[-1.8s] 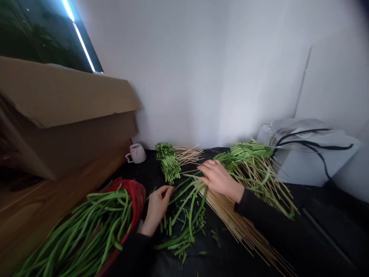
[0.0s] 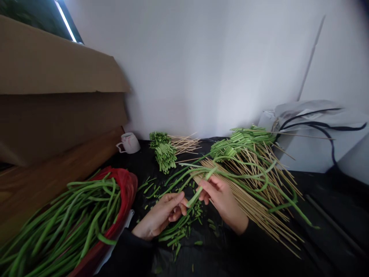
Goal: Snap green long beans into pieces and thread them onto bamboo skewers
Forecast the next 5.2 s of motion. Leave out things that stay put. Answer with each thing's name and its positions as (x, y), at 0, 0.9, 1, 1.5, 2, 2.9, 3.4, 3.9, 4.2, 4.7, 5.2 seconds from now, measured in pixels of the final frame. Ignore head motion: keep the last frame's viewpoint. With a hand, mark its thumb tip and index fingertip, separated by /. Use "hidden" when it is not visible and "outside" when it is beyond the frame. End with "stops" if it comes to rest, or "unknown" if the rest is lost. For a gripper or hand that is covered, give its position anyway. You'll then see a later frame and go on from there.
green long bean: (222, 166) (221, 163) (220, 163) (223, 164) (224, 165) (222, 166) (215, 163) (207, 172) (216, 173) (230, 183) (236, 188)
left hand: (185, 192)/(187, 207) (191, 204)/(189, 207) (190, 201)/(188, 203) (179, 189)/(178, 195) (178, 187)/(178, 192) (193, 206)/(196, 217) (188, 197)/(187, 205) (178, 194)/(177, 205) (192, 209)/(197, 222) (191, 201)/(189, 207) (186, 195)/(188, 200)
right hand: (199, 181)/(201, 188) (199, 184)/(200, 187) (198, 185)/(200, 187) (195, 190)/(196, 192) (196, 185)/(199, 190) (191, 192)/(202, 209) (185, 207)/(189, 219) (192, 209)/(186, 208) (197, 190)/(193, 195) (195, 190)/(191, 190) (193, 191)/(189, 188)

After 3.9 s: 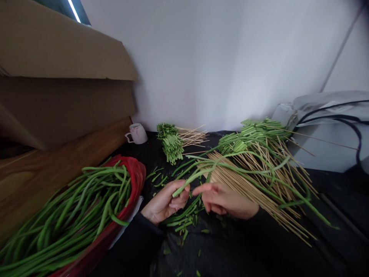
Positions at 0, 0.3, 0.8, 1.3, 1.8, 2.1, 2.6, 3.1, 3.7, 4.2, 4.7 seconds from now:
green long bean: (216, 164) (226, 166) (240, 176) (246, 182) (258, 192) (257, 227) (262, 221) (259, 220) (252, 182) (249, 182) (235, 174)
handful of snapped bean pieces: hidden hidden hidden hidden hidden hidden hidden (183, 194) (169, 190) (189, 197) (185, 191)
left hand: (187, 183)/(186, 194) (201, 199)/(205, 211) (199, 191)/(197, 197) (195, 185)/(196, 190) (194, 184)/(194, 189) (193, 185)/(193, 189) (191, 179)/(192, 185) (187, 177)/(186, 186) (170, 174)/(172, 178) (203, 197)/(199, 204) (197, 188)/(193, 197)
right hand: (201, 198)/(194, 197) (207, 181)/(202, 185) (205, 180)/(200, 181) (203, 181)/(198, 179) (197, 187)/(195, 181) (196, 195)/(192, 186) (200, 184)/(197, 181) (197, 187)/(194, 183) (203, 181)/(208, 202) (197, 187)/(202, 197) (196, 192)/(200, 203)

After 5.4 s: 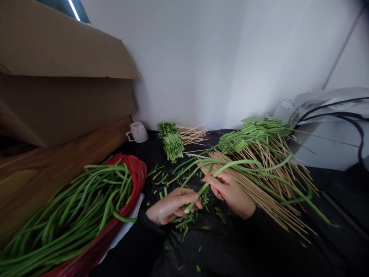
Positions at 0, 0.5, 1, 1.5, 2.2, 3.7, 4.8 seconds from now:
green long bean: (239, 162) (238, 162) (249, 181) (242, 162) (241, 170) (248, 184) (245, 183)
handful of snapped bean pieces: (186, 194) (187, 198) (185, 189) (171, 185) (183, 193) (186, 193) (173, 188)
left hand: (200, 196)/(201, 210) (202, 197)/(200, 203) (187, 174)/(189, 181) (172, 169)/(177, 174) (200, 197)/(196, 201) (195, 184)/(194, 188) (176, 174)/(177, 176)
right hand: (206, 177)/(204, 183) (203, 180)/(204, 186) (203, 182)/(203, 183) (205, 178)/(207, 185) (205, 181)/(207, 186) (204, 180)/(206, 183) (200, 183)/(199, 188)

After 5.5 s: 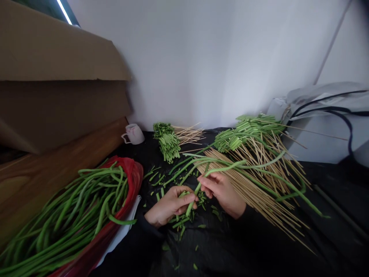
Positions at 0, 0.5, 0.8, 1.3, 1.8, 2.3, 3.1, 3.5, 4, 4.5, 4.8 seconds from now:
green long bean: (236, 164) (257, 180) (251, 201) (251, 198) (243, 178) (233, 166) (236, 178) (230, 171) (224, 172) (210, 172) (209, 172)
handful of snapped bean pieces: (182, 197) (182, 192) (176, 189) (178, 194) (178, 199) (182, 198) (179, 193) (168, 189) (180, 199) (177, 203) (182, 201)
left hand: (198, 194)/(197, 201) (196, 189)/(195, 194) (183, 177)/(183, 181) (191, 185)/(189, 191) (195, 198)/(194, 201) (199, 199)/(198, 202) (188, 181)/(189, 184) (173, 175)/(177, 175) (194, 195)/(193, 200) (191, 199)/(190, 206) (199, 206)/(196, 204)
right hand: (200, 177)/(201, 182) (199, 179)/(204, 185) (194, 186)/(199, 192) (192, 191)/(196, 195) (200, 181)/(203, 183) (196, 184)/(201, 187) (195, 184)/(197, 186) (195, 185)/(198, 190) (192, 195)/(195, 197) (199, 186)/(204, 189) (194, 191)/(200, 192)

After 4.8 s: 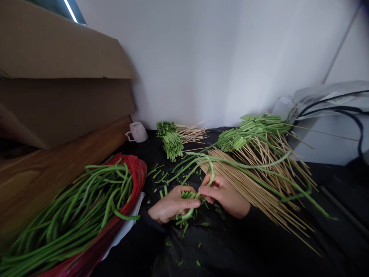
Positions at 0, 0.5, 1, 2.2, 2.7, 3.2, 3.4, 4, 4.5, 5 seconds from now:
green long bean: (213, 171) (219, 165) (214, 168) (217, 170) (217, 180) (213, 183) (205, 188) (206, 182) (208, 184) (202, 189)
handful of snapped bean pieces: (185, 199) (180, 195) (170, 191) (185, 201) (179, 192) (175, 194) (181, 200) (185, 205) (181, 197) (179, 200)
left hand: (202, 204)/(199, 202) (191, 188)/(189, 190) (178, 172)/(173, 182) (201, 200)/(196, 197) (189, 180)/(186, 184) (183, 177)/(184, 179) (196, 188)/(194, 192) (201, 198)/(197, 198) (195, 182)/(190, 186) (192, 182)/(187, 187)

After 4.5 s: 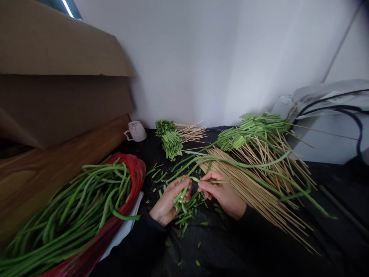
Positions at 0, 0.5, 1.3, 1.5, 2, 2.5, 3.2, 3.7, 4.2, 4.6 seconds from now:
green long bean: (208, 182) (202, 188) (200, 189) (202, 185) (200, 180) (214, 222) stops
handful of snapped bean pieces: (180, 196) (179, 199) (182, 206) (183, 204) (170, 188) (174, 196) (191, 214) stops
green long bean: hidden hidden hidden hidden hidden (214, 159) (214, 159) (214, 159) (223, 150) (234, 143)
left hand: (194, 180)/(190, 185) (192, 180)/(187, 185) (199, 194)/(195, 197) (200, 193)/(196, 197) (178, 170)/(177, 175) (187, 178)/(186, 177) (194, 185)/(200, 187) (170, 178)/(173, 177) (198, 192)/(200, 186) (181, 172)/(185, 183)
right hand: (199, 182)/(204, 184) (195, 192)/(197, 191) (197, 188)/(198, 191) (201, 179)/(202, 183) (201, 180)/(203, 184) (200, 191)/(201, 196) (216, 173)/(213, 177) (213, 174)/(211, 180) (208, 173)/(208, 176) (212, 169)/(211, 172)

